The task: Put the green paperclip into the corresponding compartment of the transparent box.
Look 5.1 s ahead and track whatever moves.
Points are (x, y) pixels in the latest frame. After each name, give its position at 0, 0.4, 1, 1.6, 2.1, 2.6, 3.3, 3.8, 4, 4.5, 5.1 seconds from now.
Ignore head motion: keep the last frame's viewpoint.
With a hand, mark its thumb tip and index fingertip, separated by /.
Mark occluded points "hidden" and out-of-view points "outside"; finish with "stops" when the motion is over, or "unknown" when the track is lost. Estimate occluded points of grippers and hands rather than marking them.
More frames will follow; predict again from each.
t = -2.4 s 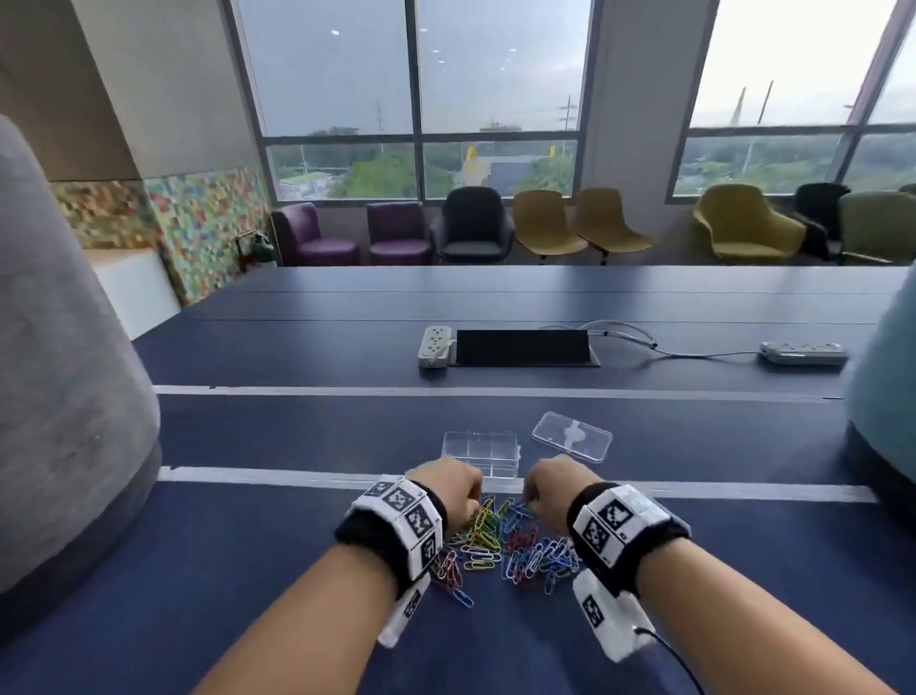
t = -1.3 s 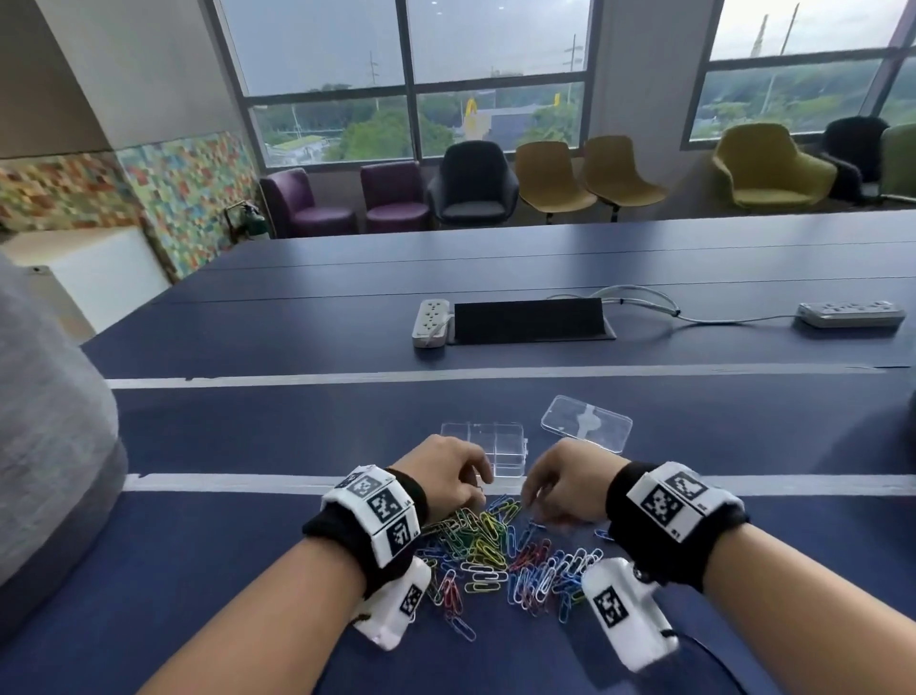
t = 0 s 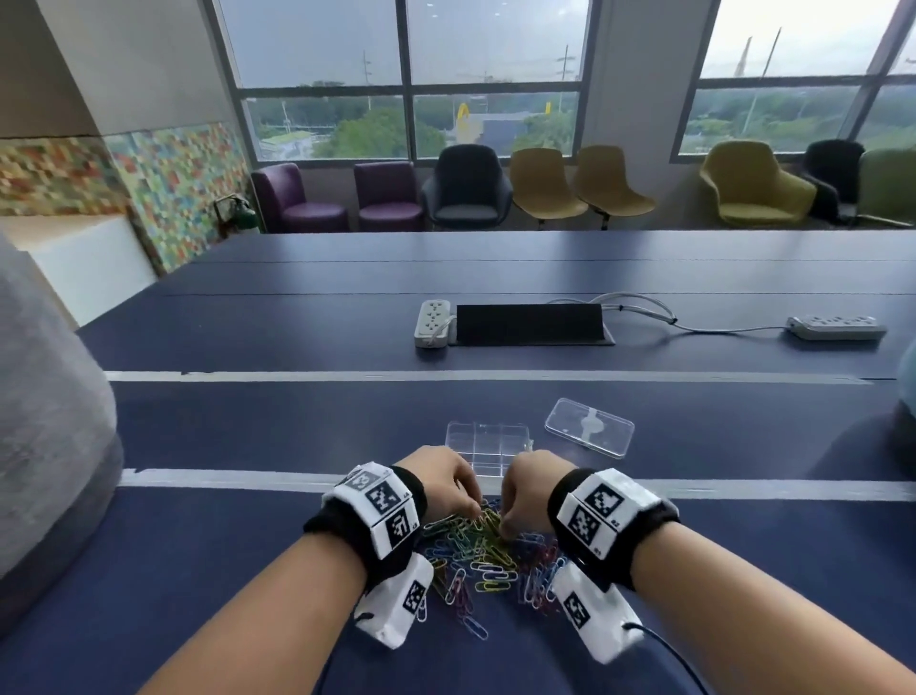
green paperclip: hidden hidden hidden hidden hidden hidden (529, 479) (548, 474) hidden hidden hidden
left hand: (483, 507)/(483, 500) (474, 507)/(473, 498) (497, 496)/(495, 497) (489, 486)/(482, 489) (481, 471)/(482, 483) (494, 501)/(495, 500) (496, 505)/(496, 502) (492, 482)/(490, 477) (475, 447)/(486, 448) (454, 435)/(478, 426) (446, 435)/(464, 439)
right hand: (500, 530)/(506, 515) (504, 507)/(511, 507) (546, 522)/(532, 502) (487, 492)/(521, 519) (501, 521)/(511, 520) (514, 516)/(519, 516) (542, 481)/(528, 484) (518, 452)/(533, 468) (523, 456)/(512, 458) (494, 441)/(492, 429) (482, 428)/(467, 430)

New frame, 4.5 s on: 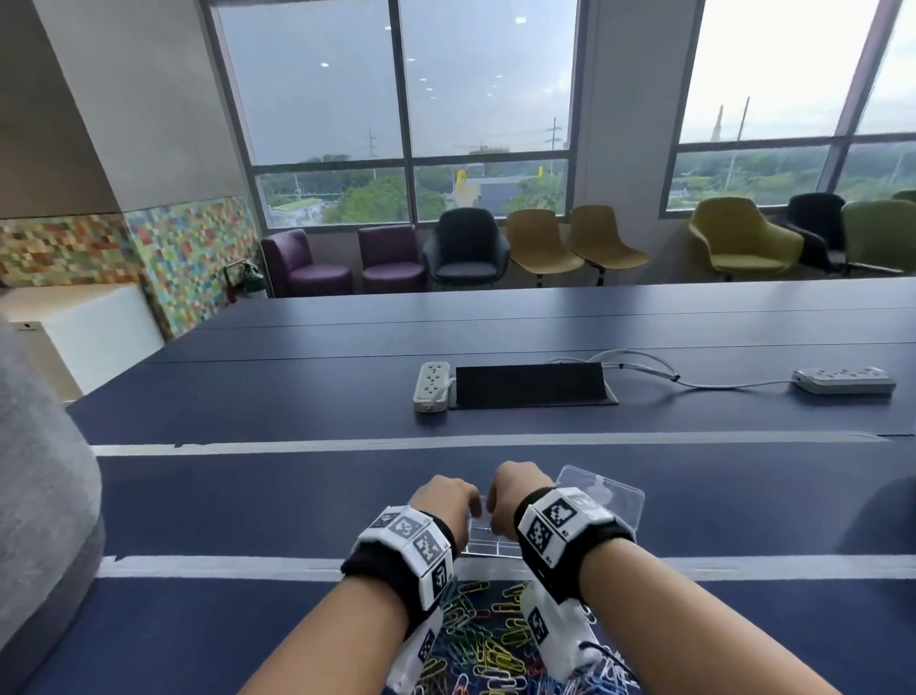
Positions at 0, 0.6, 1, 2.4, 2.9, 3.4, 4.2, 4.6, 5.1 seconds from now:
left hand: (453, 513)/(479, 501) (446, 513)/(464, 516) (438, 510)/(462, 501) (441, 570)/(452, 569) (433, 580)/(454, 567) (424, 558)/(453, 564) (436, 581)/(430, 576) (436, 561)/(426, 563) (419, 577)/(415, 574)
right hand: (496, 518)/(494, 503) (483, 504)/(467, 507) (496, 496)/(463, 489) (563, 572)/(537, 602) (543, 622)/(532, 614) (538, 596)/(514, 600) (495, 582)/(504, 596) (515, 577)/(527, 595) (538, 612)/(552, 610)

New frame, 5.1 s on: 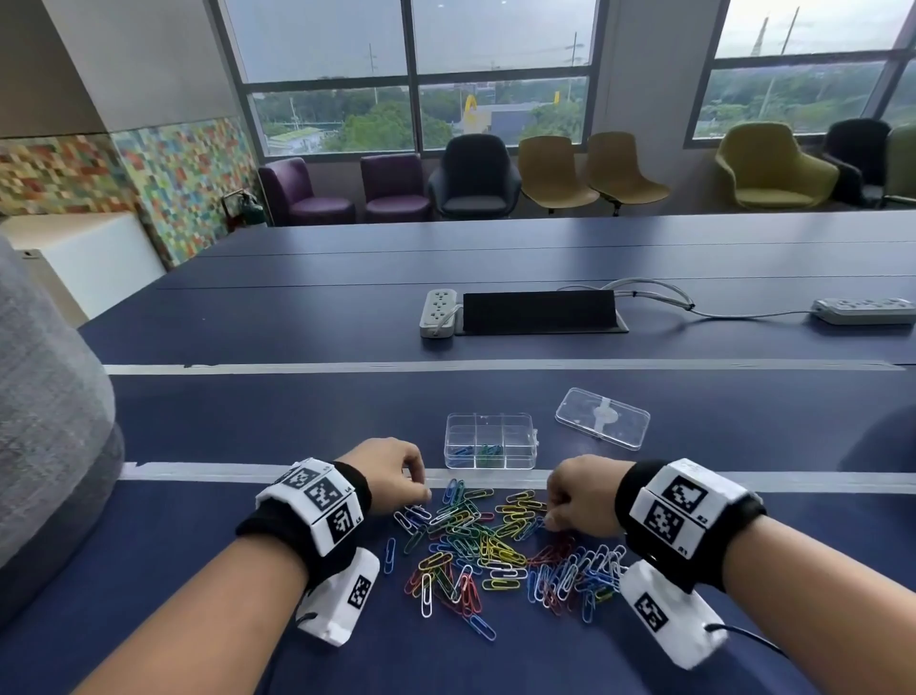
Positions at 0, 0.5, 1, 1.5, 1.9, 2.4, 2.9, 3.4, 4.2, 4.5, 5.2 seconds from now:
white paperclip: (418, 512) (418, 512) (418, 512) (400, 468) (423, 440) (438, 438) (453, 436) (468, 435) stops
left hand: (426, 484)/(422, 482) (411, 496)/(413, 483) (397, 473)/(398, 471) (397, 481)/(409, 472) (424, 457)/(435, 441) (470, 412)/(482, 410) (477, 415)/(489, 412) (587, 542)/(577, 529) (592, 523)/(582, 516) (570, 525)/(604, 515) (575, 539)/(582, 540)
right hand: (540, 516)/(553, 515) (516, 451)/(494, 465) (456, 423)/(447, 419) (453, 429)/(446, 419) (481, 413)/(466, 415) (578, 455)/(561, 455) (573, 509)/(581, 497) (576, 491)/(565, 482) (637, 556)/(608, 533) (627, 521)/(619, 534) (631, 580)/(632, 569)

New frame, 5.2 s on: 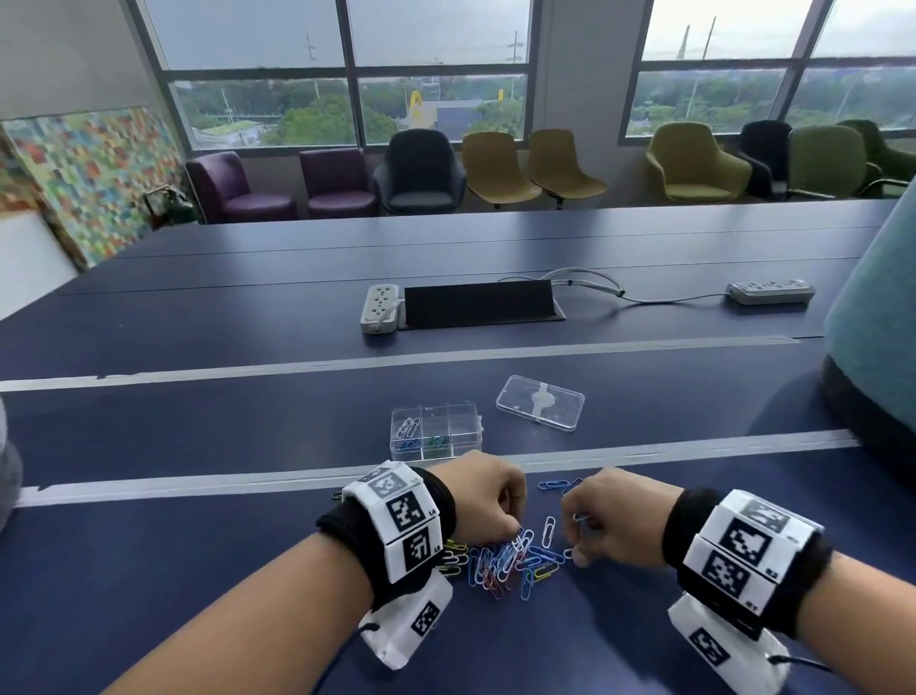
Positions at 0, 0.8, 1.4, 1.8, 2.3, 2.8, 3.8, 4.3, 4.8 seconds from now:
left hand: (513, 520)/(519, 519) (491, 502)/(511, 514) (509, 535)/(508, 539) (484, 455)/(467, 483) (395, 404)/(404, 400) (406, 409)/(433, 395) (354, 503)/(366, 476) (345, 483)/(354, 481) (335, 477)/(343, 491)
right hand: (566, 553)/(567, 543) (578, 502)/(541, 492) (559, 527)/(562, 526) (543, 522)/(550, 500) (546, 523)/(560, 517) (536, 476)/(528, 486) (399, 398)/(401, 401) (377, 486)/(382, 492) (384, 494)/(385, 506)

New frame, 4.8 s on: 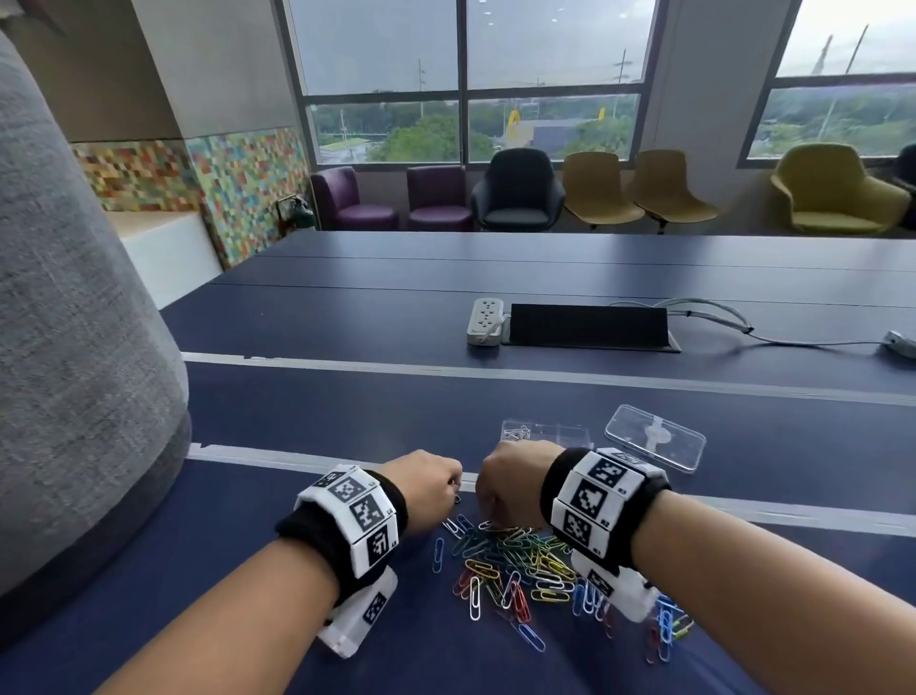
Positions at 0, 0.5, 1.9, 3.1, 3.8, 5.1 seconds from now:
left hand: (448, 479)/(452, 494) (457, 526)/(453, 516) (489, 506)/(468, 522) (477, 600)/(484, 579) (486, 537)/(476, 539) (484, 526)/(464, 516)
right hand: (494, 504)/(492, 516) (502, 506)/(491, 514) (539, 497)/(513, 501) (565, 510)/(565, 521) (554, 538)/(526, 545) (545, 494)/(576, 525)

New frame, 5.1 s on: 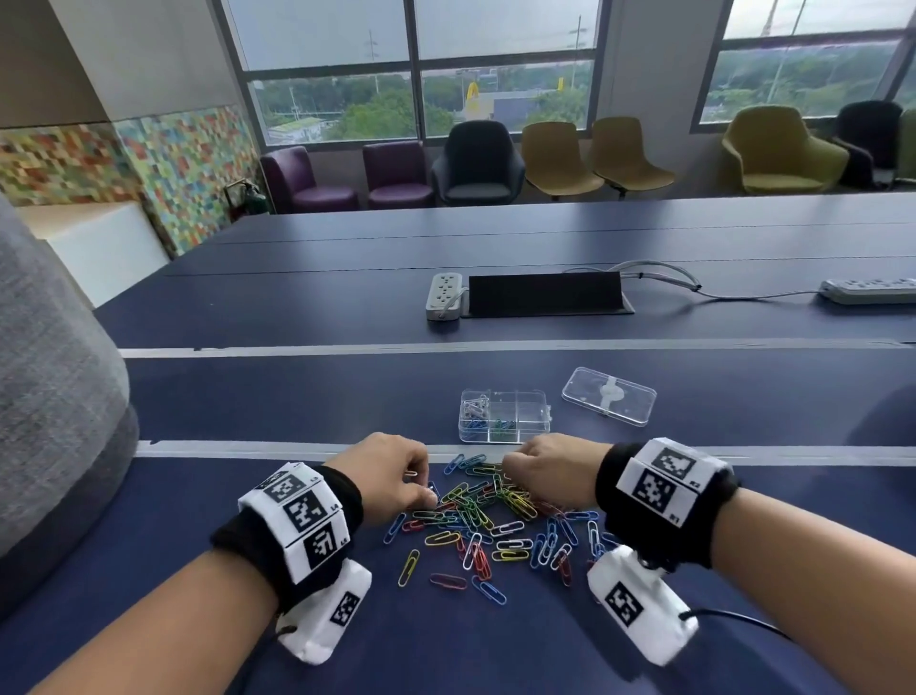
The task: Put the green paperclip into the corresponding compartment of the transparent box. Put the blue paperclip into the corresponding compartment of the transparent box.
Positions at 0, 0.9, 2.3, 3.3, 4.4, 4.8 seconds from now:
left hand: (444, 494)/(423, 486) (483, 546)/(469, 529) (449, 535)/(443, 533) (444, 534)/(452, 549) (477, 378)/(486, 385) (477, 388)/(500, 387)
right hand: (501, 457)/(530, 484) (510, 527)/(533, 532) (473, 396)/(466, 392) (505, 530)/(503, 524) (585, 504)/(548, 502) (610, 486)/(576, 491)

